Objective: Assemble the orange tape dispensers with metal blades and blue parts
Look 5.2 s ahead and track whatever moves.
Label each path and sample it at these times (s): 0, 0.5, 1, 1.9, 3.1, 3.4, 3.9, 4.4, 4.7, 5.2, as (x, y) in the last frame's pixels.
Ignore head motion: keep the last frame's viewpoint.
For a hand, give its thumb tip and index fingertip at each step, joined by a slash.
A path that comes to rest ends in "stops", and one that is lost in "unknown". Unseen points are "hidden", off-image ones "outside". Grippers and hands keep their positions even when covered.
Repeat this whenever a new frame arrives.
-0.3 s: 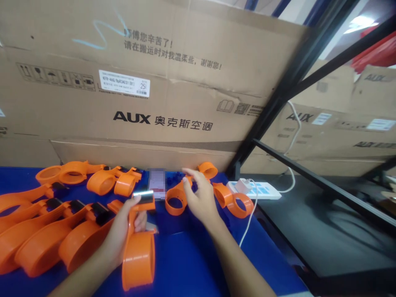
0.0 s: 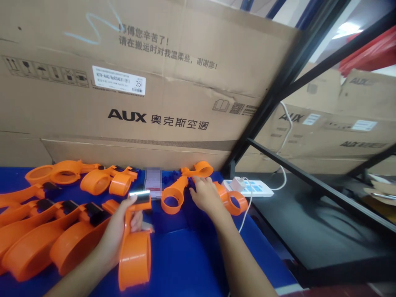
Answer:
orange tape dispenser body: (135, 246) (136, 247) (137, 249) (137, 249) (135, 254) (142, 247) stops
black roller piece: (142, 198) (143, 200) (144, 201) (144, 202) (146, 206) (145, 199) (141, 203) (138, 201) stops
small blue side clip: hidden hidden hidden hidden (157, 192) (164, 189) (157, 195) (150, 201) stops
left hand: (137, 196)/(132, 221) (139, 198)/(133, 222) (140, 198)/(133, 222) (141, 198)/(134, 222) (138, 200)/(141, 231) (139, 194)/(141, 219) (150, 206)/(146, 207) (147, 202)/(143, 211) (146, 202)/(143, 211) (148, 213)/(142, 215)
right hand: (192, 187)/(191, 177) (191, 190)/(189, 186) (188, 190)/(188, 186) (188, 188)/(186, 183) (158, 193)/(156, 189) (162, 189)/(162, 191) (158, 196)/(159, 197) (154, 204)/(154, 209) stops

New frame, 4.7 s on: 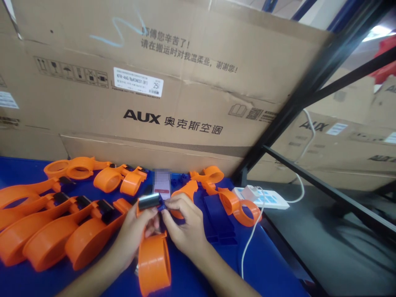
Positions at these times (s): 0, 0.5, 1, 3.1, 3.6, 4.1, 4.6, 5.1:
orange tape dispenser body: (153, 252) (153, 252) (144, 264) (148, 250) (154, 252) (160, 253) (173, 216) (172, 212)
black roller piece: (148, 202) (149, 201) (156, 212) hidden hidden hidden hidden hidden
small blue side clip: (162, 204) (163, 207) (166, 219) (139, 200) (143, 205) (146, 211) hidden hidden
dark blue cover plate: hidden hidden hidden (189, 192) (176, 184) (179, 199) stops
left hand: (158, 204)/(154, 213) (159, 216)/(154, 218) (161, 229)/(171, 230) (143, 195)/(159, 190) unknown
right hand: (167, 207)/(167, 211) (169, 210)/(167, 211) (169, 213)/(161, 196) (187, 198)/(193, 203) (190, 189)/(198, 175) (175, 207)/(176, 189) (178, 207)/(178, 192) (174, 210)/(176, 193)

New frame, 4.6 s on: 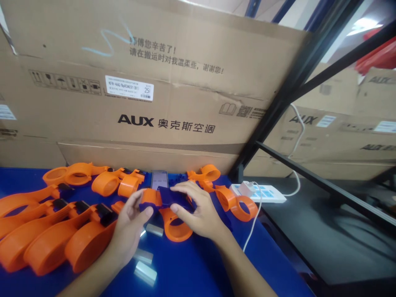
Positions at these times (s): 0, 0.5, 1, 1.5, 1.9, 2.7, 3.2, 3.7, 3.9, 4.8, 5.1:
orange tape dispenser body: (168, 214) (167, 210) (167, 211) (150, 206) (152, 202) (144, 206) (170, 211) (161, 203) (164, 203) (151, 222) (115, 270)
black roller piece: hidden hidden hidden hidden hidden hidden (170, 172) (170, 170) (170, 170) (150, 197) (122, 229)
dark blue cover plate: (175, 199) (173, 200) (174, 199) (173, 209) (167, 213) (168, 208) (176, 191) (176, 181) hidden hidden hidden
orange tape dispenser body: (92, 241) (92, 241) (92, 241) (92, 241) (92, 241) (92, 241) (92, 241) (92, 241) (92, 241) (95, 206) (68, 190)
left hand: (151, 205)/(145, 189) (154, 205)/(144, 189) (155, 205)/(145, 190) (154, 216)/(147, 188) (154, 208)/(141, 198) (148, 204)/(142, 191) (172, 241)/(165, 197) (166, 223)/(154, 186) (168, 223)/(154, 186) (98, 211)/(92, 205) (78, 195)/(75, 194)
right hand: (172, 205)/(171, 190) (168, 208)/(170, 192) (168, 206)/(170, 192) (164, 228)/(169, 194) (161, 230)/(164, 198) (162, 226)/(168, 189) (188, 185)/(176, 203) (170, 201)/(177, 173) (167, 198)/(180, 173) (159, 202)/(157, 191) (132, 241)/(135, 217)

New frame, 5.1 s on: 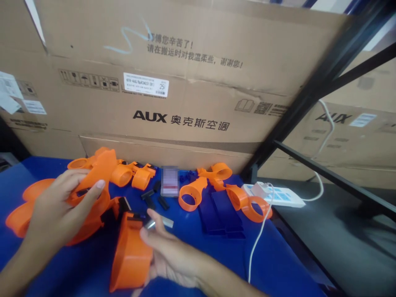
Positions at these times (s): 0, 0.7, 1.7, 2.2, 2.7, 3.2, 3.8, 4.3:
orange tape dispenser body: (132, 252) (110, 232) stops
orange tape dispenser body: (94, 177) (132, 172) (191, 201) (191, 208) (178, 209) (156, 218) stops
left hand: (101, 182)/(98, 181) (138, 174)/(136, 172) (194, 226)/(188, 187) (180, 193)/(184, 189) (168, 187)/(172, 182) (157, 188)/(158, 185) (158, 189)/(158, 182) (156, 187)/(157, 181)
right hand: (148, 227)/(148, 207) (131, 253)/(131, 227) unknown

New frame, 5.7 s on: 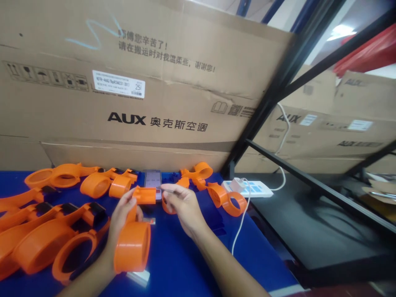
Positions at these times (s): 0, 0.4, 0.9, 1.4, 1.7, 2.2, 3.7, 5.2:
orange tape dispenser body: (133, 236) (136, 240) (132, 233) (133, 235) (133, 235) (135, 235) (133, 223) hidden
metal blade: (160, 189) (164, 190) (178, 179) (167, 185) (166, 186) (167, 190) (147, 180) hidden
left hand: (138, 196)/(139, 190) (142, 198)/(142, 189) (135, 195)/(135, 187) (137, 195)/(138, 188) (138, 195)/(139, 188) (138, 195)/(143, 197) (130, 189)/(126, 183) unknown
right hand: (165, 192)/(162, 186) (164, 192)/(165, 192) (180, 180)/(180, 182) (167, 187)/(166, 191) (166, 187)/(166, 191) (167, 194)/(165, 197) (163, 194)/(160, 182) (152, 212)/(145, 201)

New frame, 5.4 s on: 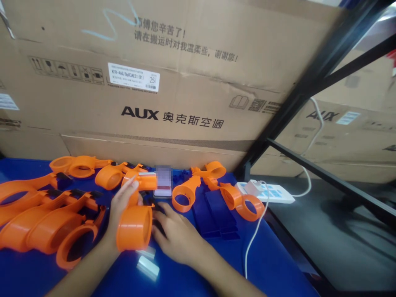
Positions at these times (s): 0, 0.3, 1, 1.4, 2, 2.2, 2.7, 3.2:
orange tape dispenser body: (134, 219) (136, 219) (152, 235) (153, 241) (148, 239) (147, 244) stops
metal blade: (147, 173) (148, 174) (163, 186) (163, 189) (156, 190) stops
black roller piece: (158, 211) (159, 206) (163, 192) (162, 194) (159, 195) stops
orange tape dispenser body: (185, 195) (185, 195) (185, 195) (185, 195) (185, 195) (185, 195) (181, 215) (181, 216)
left hand: (138, 183)/(136, 196) (139, 182)/(139, 190) (157, 196)/(155, 185) (161, 197)/(159, 192) (156, 193)/(156, 194) stops
right hand: (154, 226)/(149, 213) (162, 213)/(157, 214) (172, 194)/(173, 190) (170, 195)/(170, 194) (168, 203)/(162, 188) (183, 188)/(176, 180) (188, 184)/(184, 185) (200, 172)/(187, 175)

